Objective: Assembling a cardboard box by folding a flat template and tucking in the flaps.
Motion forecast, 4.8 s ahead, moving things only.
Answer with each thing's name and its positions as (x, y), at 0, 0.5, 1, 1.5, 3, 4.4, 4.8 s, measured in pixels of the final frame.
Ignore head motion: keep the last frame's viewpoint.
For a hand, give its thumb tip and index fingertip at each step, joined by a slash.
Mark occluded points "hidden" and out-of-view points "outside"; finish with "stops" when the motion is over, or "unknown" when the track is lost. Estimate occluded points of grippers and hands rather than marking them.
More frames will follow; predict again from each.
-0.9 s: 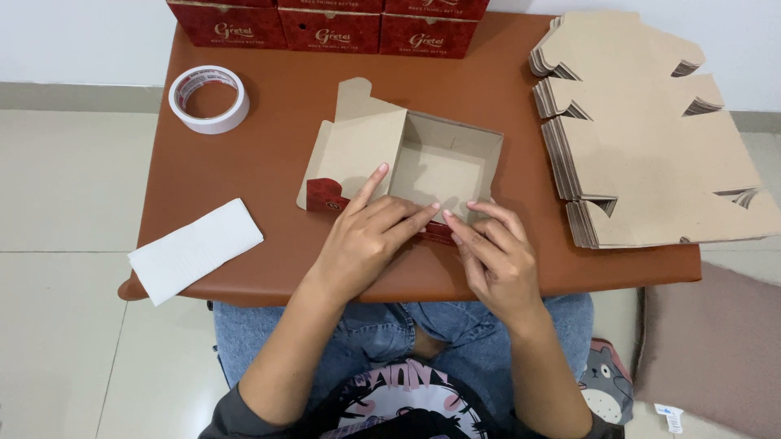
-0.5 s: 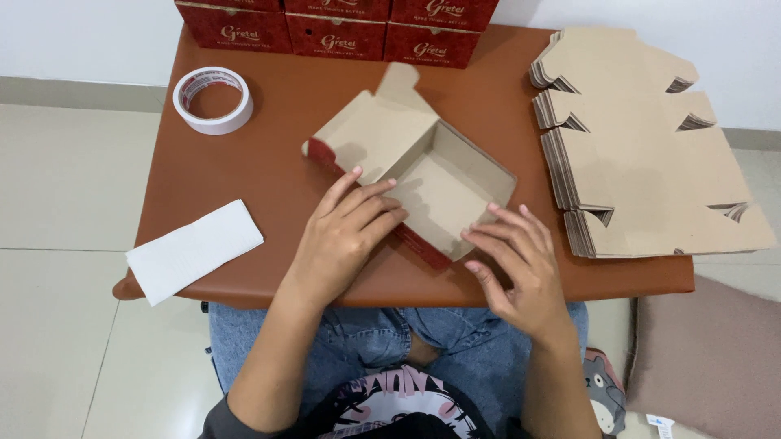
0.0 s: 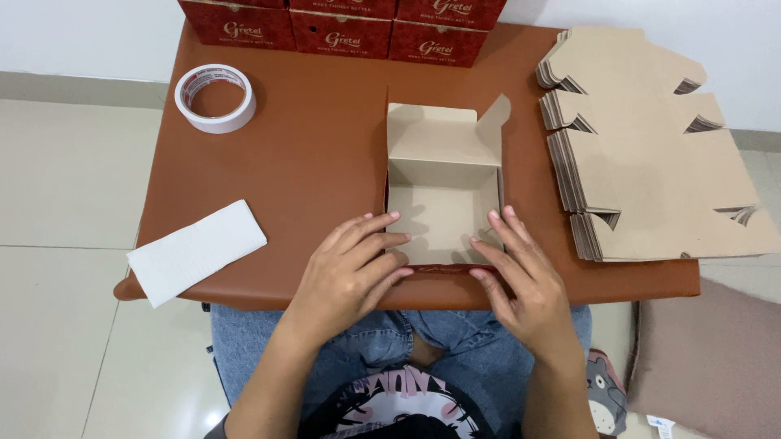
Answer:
white folded paper napkin: (196, 251) (196, 251) (191, 245) (185, 246) (265, 274) (456, 219) (474, 229)
left hand: (408, 268)/(411, 262) (403, 280)/(403, 247) (208, 274)/(200, 262) (190, 264)/(192, 262) (224, 291)/(196, 269) (430, 189)/(428, 180) (375, 78)/(355, 96)
right hand: (474, 268)/(467, 245) (466, 278)/(480, 239) (270, 246)/(252, 237) (264, 235)/(256, 234) (321, 298)/(331, 236) (462, 196)/(469, 199) (559, 104)/(531, 106)

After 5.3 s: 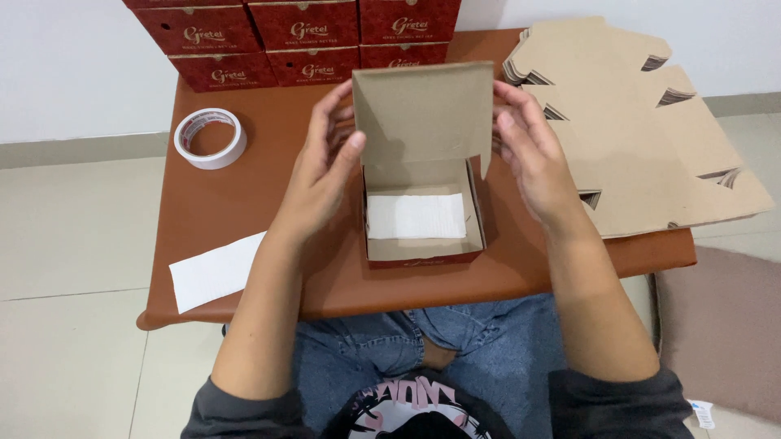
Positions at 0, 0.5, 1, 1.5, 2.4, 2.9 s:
red cardboard box with floral lid: (423, 180) (428, 207) (424, 211) (427, 206) (421, 208) (419, 210)
left hand: (358, 135)/(351, 86) (378, 219)/(380, 166) (369, 220)/(375, 168) (397, 269)/(391, 194) (390, 254)/(390, 232) (386, 260)/(356, 211)
right hand: (503, 115)/(492, 87) (479, 204)/(472, 162) (467, 211)/(479, 166) (494, 234)/(469, 190) (467, 242)/(450, 224) (467, 258)/(473, 215)

